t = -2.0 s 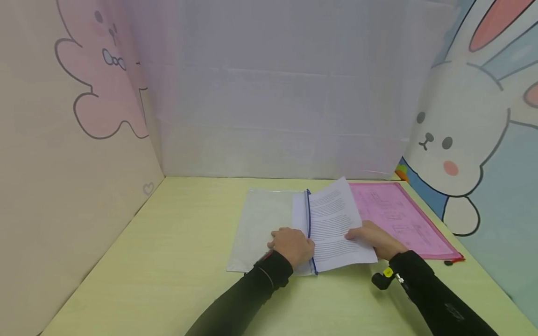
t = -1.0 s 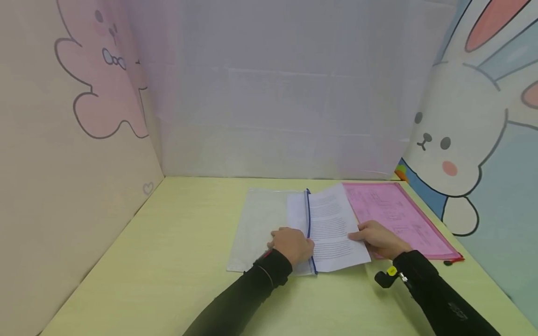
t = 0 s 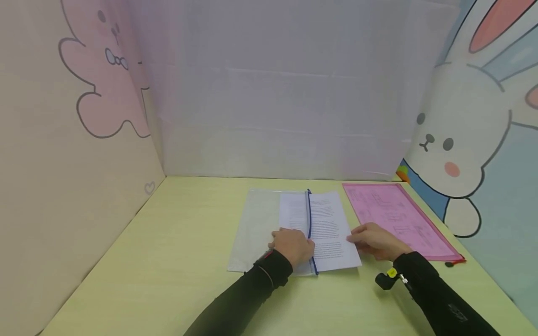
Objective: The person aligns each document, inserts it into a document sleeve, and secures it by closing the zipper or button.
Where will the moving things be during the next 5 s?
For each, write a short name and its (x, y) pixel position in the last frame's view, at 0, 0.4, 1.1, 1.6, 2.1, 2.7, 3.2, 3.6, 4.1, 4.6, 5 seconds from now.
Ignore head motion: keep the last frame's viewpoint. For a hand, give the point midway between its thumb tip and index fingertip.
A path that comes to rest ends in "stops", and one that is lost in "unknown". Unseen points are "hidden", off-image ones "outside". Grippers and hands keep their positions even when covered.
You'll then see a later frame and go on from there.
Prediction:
white printed document: (317, 231) (313, 231) (299, 230) (299, 230) (292, 230) (285, 230) (283, 231) (276, 230) (274, 229) (276, 230) (281, 229)
right hand: (346, 238) (342, 238) (329, 239) (332, 241) (324, 242) (318, 243) (315, 243) (310, 242) (310, 243) (328, 237) (341, 221)

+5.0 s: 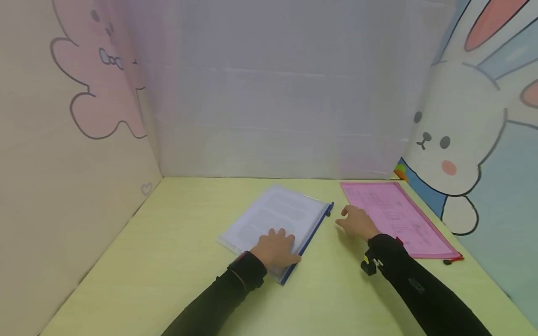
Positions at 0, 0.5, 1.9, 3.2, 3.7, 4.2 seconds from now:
left hand: (295, 251) (288, 251) (284, 244) (274, 240) stops
right hand: (339, 220) (337, 217) (341, 226) (333, 232) (329, 235) (321, 240)

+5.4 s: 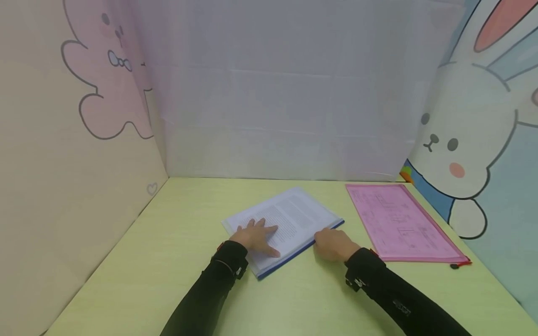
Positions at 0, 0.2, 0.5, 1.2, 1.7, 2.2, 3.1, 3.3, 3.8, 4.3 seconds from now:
right hand: (318, 246) (318, 246) (318, 246) (314, 249) (313, 250) (306, 254) (302, 257) (298, 259) (294, 262) (290, 264)

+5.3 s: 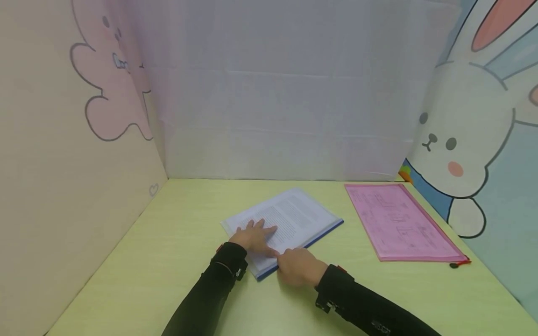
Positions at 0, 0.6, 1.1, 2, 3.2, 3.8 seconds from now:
right hand: (281, 271) (276, 277) (274, 277) (264, 288) (267, 276) unknown

